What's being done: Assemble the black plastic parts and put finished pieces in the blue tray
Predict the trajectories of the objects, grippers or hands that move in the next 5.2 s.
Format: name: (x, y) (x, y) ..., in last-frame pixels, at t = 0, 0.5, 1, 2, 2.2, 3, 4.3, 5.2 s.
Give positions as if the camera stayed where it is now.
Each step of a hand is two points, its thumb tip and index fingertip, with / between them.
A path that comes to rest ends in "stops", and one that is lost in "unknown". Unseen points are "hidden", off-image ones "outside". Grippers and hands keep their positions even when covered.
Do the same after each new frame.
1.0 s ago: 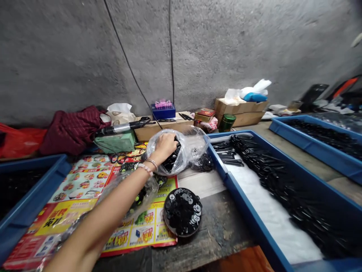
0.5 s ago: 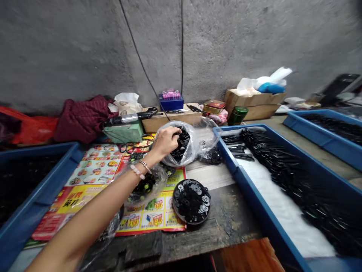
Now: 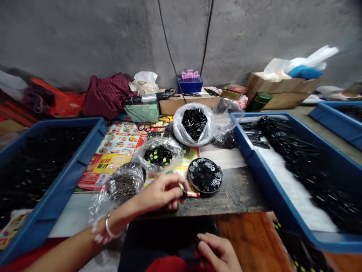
small black plastic lever part: (183, 191) (180, 235) (184, 234) (189, 243) (190, 243) (190, 237) (183, 230) (183, 243)
black plastic handle piece: (199, 242) (187, 245) (190, 245) (191, 250) (191, 250) (194, 247) (188, 238) (187, 251)
left hand: (186, 192)/(190, 193) (178, 232)/(183, 236) (181, 231)/(188, 236) (186, 240)/(191, 245) (188, 240)/(192, 246) (185, 231)/(191, 236) (179, 234)/(187, 233) (184, 251)/(190, 249)
right hand: (197, 241)/(191, 247) (188, 242)/(186, 259) (192, 241)/(188, 259) (192, 244)/(187, 255) (193, 244)/(186, 255) (195, 241)/(194, 261) (189, 233)/(185, 251) (186, 246)/(187, 270)

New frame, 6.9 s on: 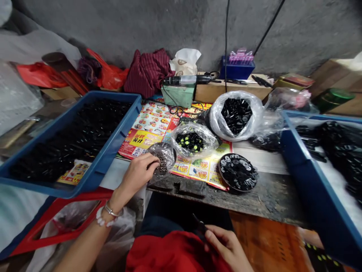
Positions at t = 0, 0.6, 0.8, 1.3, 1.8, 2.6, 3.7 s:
small black plastic lever part: (197, 220) (199, 213) (200, 208) (209, 213) (211, 216) (212, 216) (213, 225)
black plastic handle piece: (203, 230) (204, 223) (205, 218) (210, 221) (213, 224) (213, 224) (214, 232)
tiny metal screw: (159, 162) (182, 192) (195, 213) (207, 217) (211, 222) (212, 216) hidden
left hand: (159, 162)/(161, 164) (181, 194)/(182, 192) (196, 212)/(201, 214) (206, 218)/(206, 219) (207, 218)/(211, 224) (211, 214)/(212, 212) (210, 221)/(213, 224)
right hand: (205, 230)/(203, 249) (206, 223)/(197, 226) (208, 220)/(198, 222) (213, 220)/(200, 222) (213, 224)/(202, 225) (217, 224)/(204, 232) (218, 227)/(216, 249)

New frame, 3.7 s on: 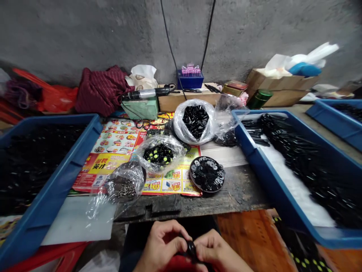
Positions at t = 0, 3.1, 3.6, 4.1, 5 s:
small black plastic lever part: (191, 246) hidden (178, 198) (183, 204) (195, 214)
black plastic handle piece: (192, 255) hidden (175, 209) (178, 214) (191, 224)
black knob with green cap: hidden (177, 233) hidden hidden (194, 221)
right hand: (193, 249)/outside (176, 228)/(176, 224) unknown

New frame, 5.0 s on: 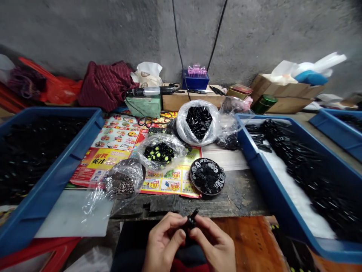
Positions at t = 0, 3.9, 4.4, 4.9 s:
right hand: (192, 232)/(192, 220) (191, 224)/(195, 218) (192, 226)/(191, 222) (195, 230)/(198, 227)

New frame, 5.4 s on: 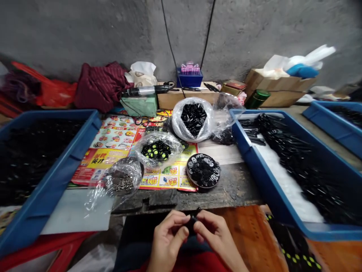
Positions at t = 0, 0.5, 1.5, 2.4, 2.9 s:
small black plastic lever part: (196, 213) (199, 221) (199, 207) (200, 211) (200, 216)
black plastic handle piece: (191, 224) (193, 231) (192, 221) (189, 227) (190, 230)
black knob with green cap: hidden hidden (197, 217) (196, 221) (198, 225)
left hand: (191, 228)/(192, 225) (192, 237)/(195, 235) (188, 229)/(189, 224) (183, 233)/(185, 232) (180, 236)/(184, 236)
right hand: (192, 222)/(197, 233) (195, 228)/(203, 248) (195, 219)/(196, 219) (187, 233)/(184, 228) (189, 237)/(184, 229)

